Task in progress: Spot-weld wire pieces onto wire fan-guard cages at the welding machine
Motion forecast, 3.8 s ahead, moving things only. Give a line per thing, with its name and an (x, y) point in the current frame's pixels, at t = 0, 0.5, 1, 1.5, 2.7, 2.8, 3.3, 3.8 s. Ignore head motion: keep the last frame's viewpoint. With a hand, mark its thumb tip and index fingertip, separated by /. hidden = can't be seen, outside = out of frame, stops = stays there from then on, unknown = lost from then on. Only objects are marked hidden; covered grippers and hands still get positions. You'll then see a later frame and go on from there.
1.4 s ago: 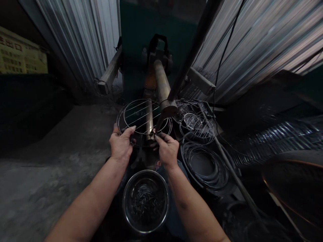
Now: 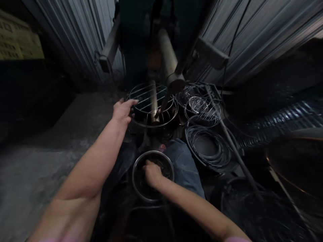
short wire piece: hidden (147, 153) (157, 119) (157, 120) (156, 119) (155, 119) hidden hidden
right hand: (147, 172)/(145, 173) (148, 154)/(143, 154) (160, 121)/(158, 120) (160, 121)/(159, 120) (158, 119)/(157, 118) (158, 121)/(157, 121) (157, 143)/(155, 138) (151, 171)/(147, 170)

